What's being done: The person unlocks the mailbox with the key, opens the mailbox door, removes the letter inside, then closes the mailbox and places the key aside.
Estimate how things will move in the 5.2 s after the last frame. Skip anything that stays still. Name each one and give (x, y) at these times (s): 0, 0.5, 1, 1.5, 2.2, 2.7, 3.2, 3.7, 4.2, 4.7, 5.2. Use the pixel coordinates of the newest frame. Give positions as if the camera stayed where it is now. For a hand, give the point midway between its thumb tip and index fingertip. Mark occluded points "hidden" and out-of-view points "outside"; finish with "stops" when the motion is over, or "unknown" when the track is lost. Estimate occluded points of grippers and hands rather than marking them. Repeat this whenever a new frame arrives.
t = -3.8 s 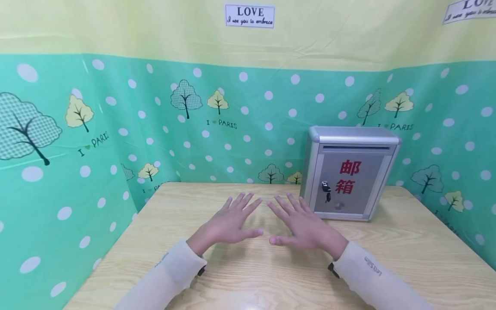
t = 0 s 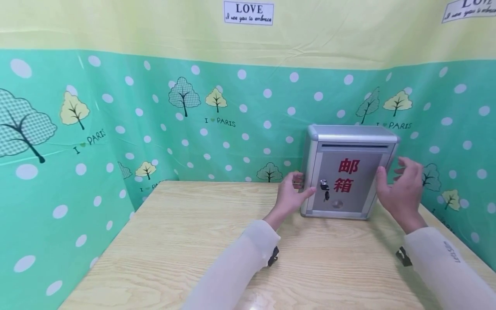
silver metal mailbox: (349, 172) (348, 172) (348, 172) (348, 172) (349, 170) (345, 164) (329, 160) (307, 158) (285, 161) (273, 165) (269, 168)
left hand: (307, 181) (308, 180) (309, 181) (310, 180) (311, 179) (305, 172) (289, 167) (269, 166) (248, 169) (237, 173) (235, 175)
right hand: (391, 161) (388, 166) (384, 171) (385, 172) (388, 170) (384, 164) (366, 162) (340, 160) (316, 162) (302, 165) (299, 167)

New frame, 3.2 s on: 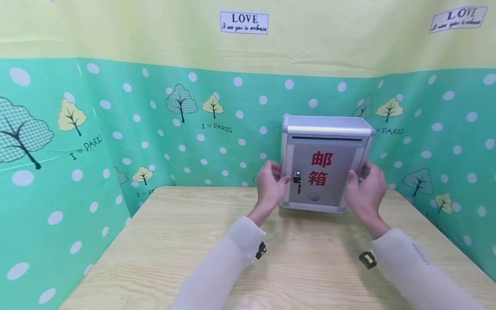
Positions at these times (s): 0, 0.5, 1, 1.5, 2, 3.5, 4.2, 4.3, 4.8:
silver metal mailbox: (322, 164) (302, 163) (280, 166) (268, 170) (265, 172) stops
left hand: (284, 172) (264, 171) (244, 173) (234, 177) (231, 180) (229, 180) stops
right hand: (359, 166) (334, 165) (311, 166) (297, 169) (294, 171) (294, 171) (291, 170) (289, 170) (270, 178)

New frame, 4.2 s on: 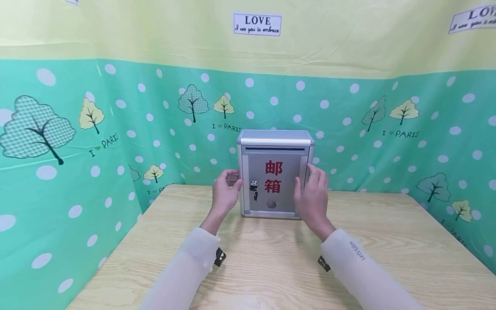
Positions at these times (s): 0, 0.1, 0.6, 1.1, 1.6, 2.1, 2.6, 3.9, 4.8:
right hand: (301, 171) (299, 172) (280, 179) (263, 183) (250, 188) stops

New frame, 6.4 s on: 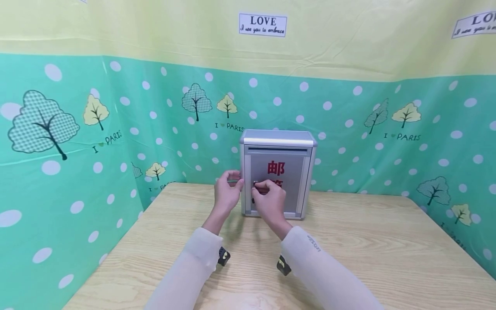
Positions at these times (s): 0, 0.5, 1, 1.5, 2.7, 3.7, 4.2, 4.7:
bunch of black-headed keys: (259, 189) (259, 189) (260, 190) (260, 193) (270, 206) (294, 221) (308, 225) (324, 227)
right hand: (250, 188) (251, 190) (252, 192) (254, 197) (267, 211) (290, 221) (306, 224) (322, 223)

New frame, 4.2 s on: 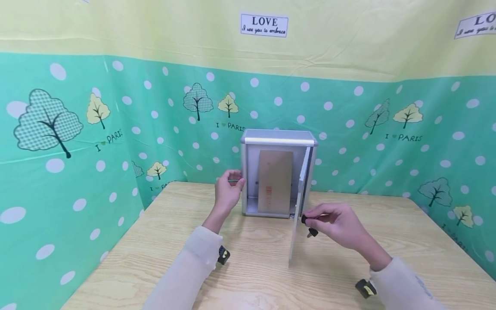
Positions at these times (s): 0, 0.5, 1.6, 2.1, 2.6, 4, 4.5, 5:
bunch of black-headed keys: (308, 225) (323, 227) (329, 226) stops
left hand: (239, 176) (240, 176) (269, 187) (265, 176) (265, 179) (262, 181) (260, 182) (259, 185)
right hand: (306, 223) (321, 223) (326, 222) stops

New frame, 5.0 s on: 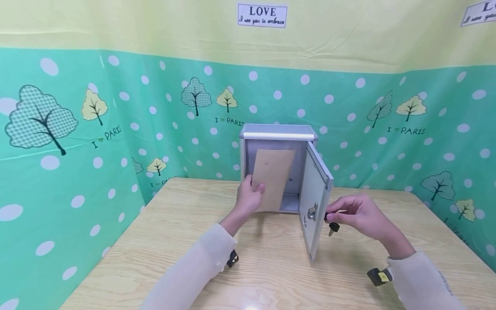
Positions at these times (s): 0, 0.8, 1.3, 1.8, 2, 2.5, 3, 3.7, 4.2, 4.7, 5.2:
brown paper envelope: (270, 180) (247, 174) (225, 167) (214, 166) (214, 167) (215, 171) (218, 179) (216, 189) (216, 196) (215, 202) (215, 203)
left hand: (259, 181) (235, 176) (217, 167) (206, 166) (204, 168) (204, 171) (206, 177) (204, 186) (202, 189) (204, 197) (201, 200)

